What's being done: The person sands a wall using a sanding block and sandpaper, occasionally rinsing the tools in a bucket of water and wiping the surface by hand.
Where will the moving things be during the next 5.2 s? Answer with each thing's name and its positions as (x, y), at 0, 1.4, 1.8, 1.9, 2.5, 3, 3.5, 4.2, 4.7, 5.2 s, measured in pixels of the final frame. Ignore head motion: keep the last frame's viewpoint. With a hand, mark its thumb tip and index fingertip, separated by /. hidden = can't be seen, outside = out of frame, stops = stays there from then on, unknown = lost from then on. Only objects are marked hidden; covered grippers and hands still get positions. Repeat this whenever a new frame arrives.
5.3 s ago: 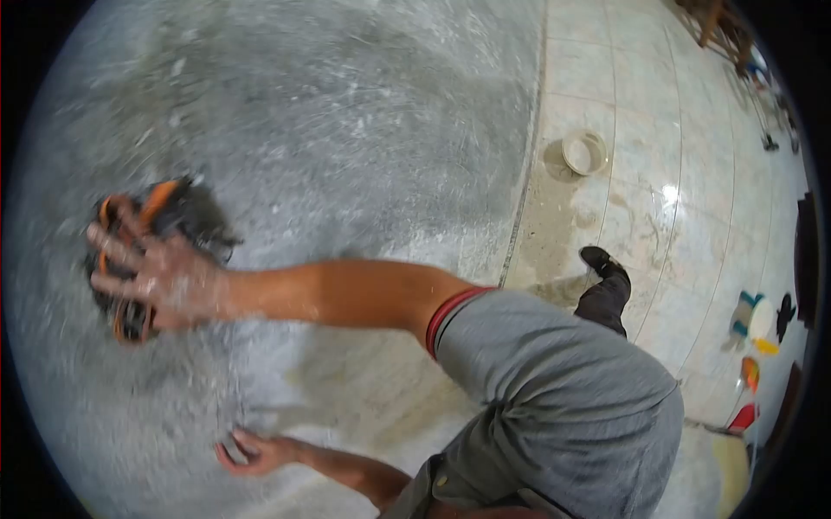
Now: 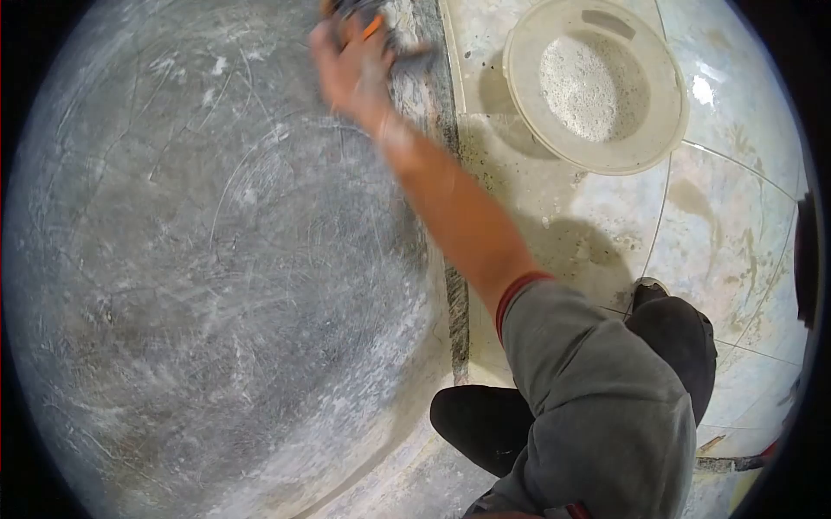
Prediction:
dark gray rag with orange trim: hidden (221, 31) (215, 379) (215, 451) (215, 343) (278, 476) (314, 412) (325, 458) (296, 465) (239, 434)

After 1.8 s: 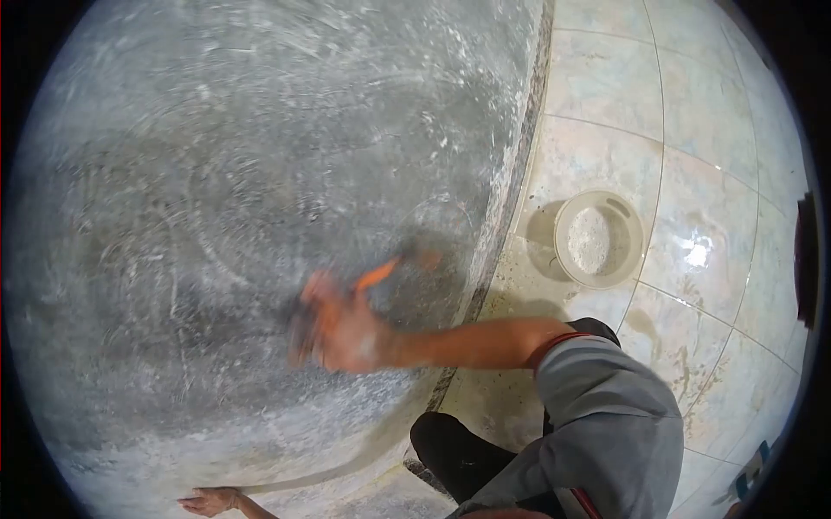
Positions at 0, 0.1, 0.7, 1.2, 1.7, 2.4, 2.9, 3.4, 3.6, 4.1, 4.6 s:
dark gray rag with orange trim: (331, 311) (291, 366) (361, 287) (287, 428) (344, 386) (337, 427) (335, 411) (343, 353) (331, 388) (375, 346) hidden
left hand: (192, 486)/(177, 499) (193, 487)/(178, 499) (192, 489)/(178, 498) (340, 437)/(328, 415) (349, 413)/(349, 394) (333, 430)/(329, 416) (277, 420)/(286, 401) (355, 401)/(354, 397) (355, 384)/(345, 368) (316, 444)/(314, 439) (313, 467)/(314, 460)
right hand: (355, 252)/(323, 255) (316, 353)/(279, 345) (347, 302)/(350, 277) (302, 447)/(267, 433) (304, 427)/(288, 409) (324, 416)/(325, 405) (370, 412)/(333, 396) (317, 341)/(306, 340) (337, 410)/(306, 398) (396, 354)/(379, 360) (230, 412)/(200, 410)

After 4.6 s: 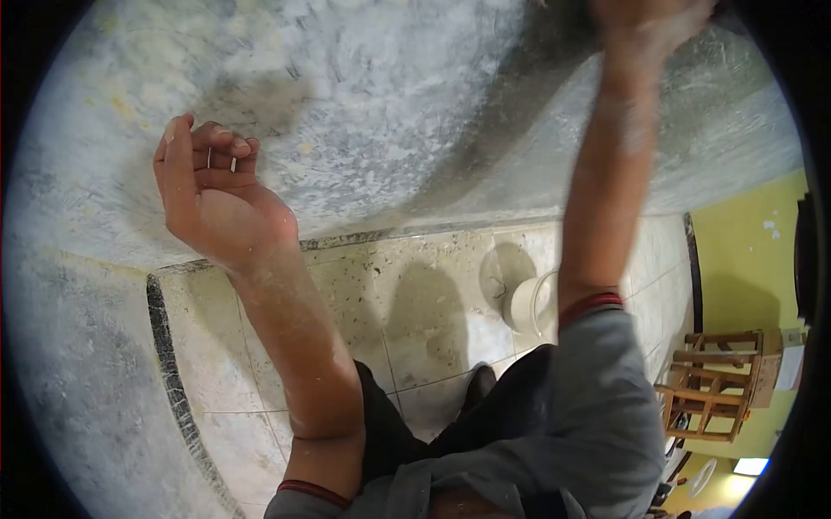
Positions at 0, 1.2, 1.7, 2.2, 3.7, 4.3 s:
dark gray rag with orange trim: hidden (499, 208) (496, 170) (489, 99) hidden (411, 215)
left hand: (176, 129)/(192, 120) (406, 142)/(284, 94) unknown

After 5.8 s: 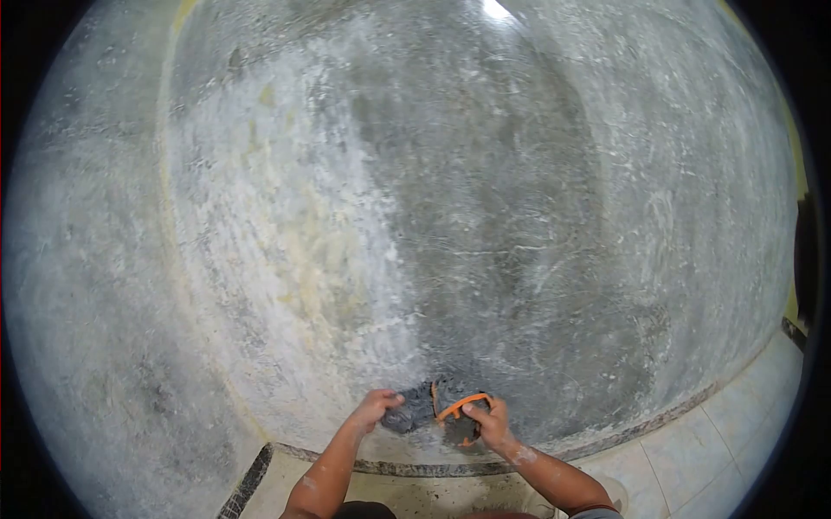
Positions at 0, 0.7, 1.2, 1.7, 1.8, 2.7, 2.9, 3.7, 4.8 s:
dark gray rag with orange trim: (435, 409) (448, 420) (437, 402) (460, 386) (463, 390) (460, 408) (458, 363) (517, 124) (430, 179)
left hand: (403, 394)/(403, 398) (443, 433)/(450, 407) (411, 411)/(421, 389) (445, 370)/(440, 344) (429, 377)/(427, 359) (451, 417)/(461, 401) (464, 368)/(447, 350) (531, 122)/(522, 107) (463, 200)/(440, 183)
right hand: (465, 405)/(460, 408) (439, 409)/(443, 373) (498, 375)/(504, 373) (459, 415)/(453, 402) (464, 400)/(460, 392) (481, 391)/(493, 410) (520, 361)/(514, 384) (523, 409)/(534, 413) (412, 500)/(421, 498)

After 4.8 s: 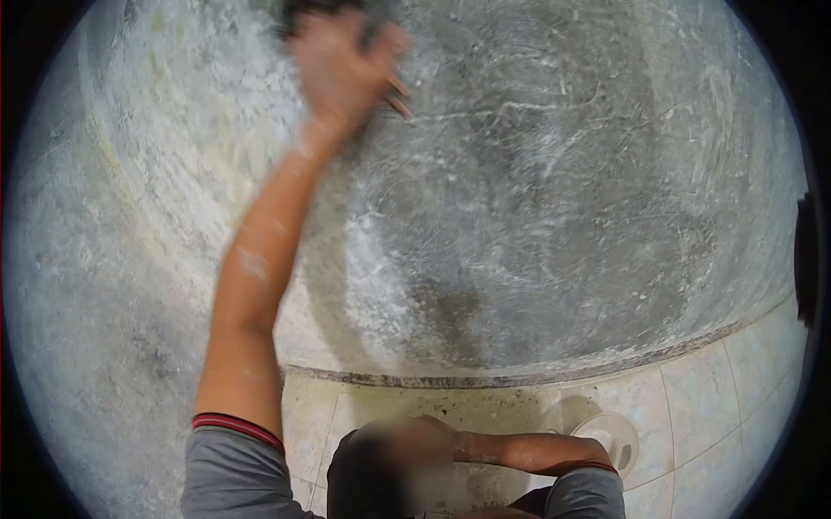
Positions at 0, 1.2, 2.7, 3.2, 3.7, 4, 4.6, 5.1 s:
dark gray rag with orange trim: (340, 23) hidden hidden hidden hidden hidden outside hidden

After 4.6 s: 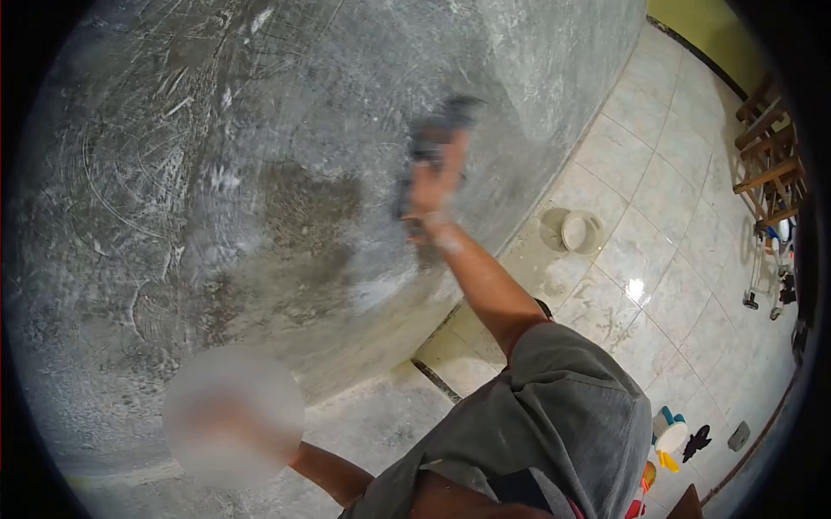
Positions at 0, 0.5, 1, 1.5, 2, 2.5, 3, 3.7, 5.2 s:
dark gray rag with orange trim: (435, 156) (100, 98) (138, 91) (623, 318) (662, 347) (581, 229) (562, 219) (506, 245) (502, 248)
left hand: (207, 390)/(180, 413) (225, 360)/(183, 403) (240, 373)/(190, 404) (335, 390)/(299, 397) (456, 363)/(442, 355) (551, 409)/(541, 415) (541, 370)/(540, 371) (527, 283)/(521, 275) (509, 292)/(503, 288)
right hand: (413, 158)/(430, 134) (41, 202)/(47, 157) (145, 116)/(111, 95) (625, 334)/(628, 326) (651, 339)/(659, 343) (578, 224)/(581, 226) (565, 214)/(563, 211) (505, 239)/(505, 243) (511, 229)/(505, 237)

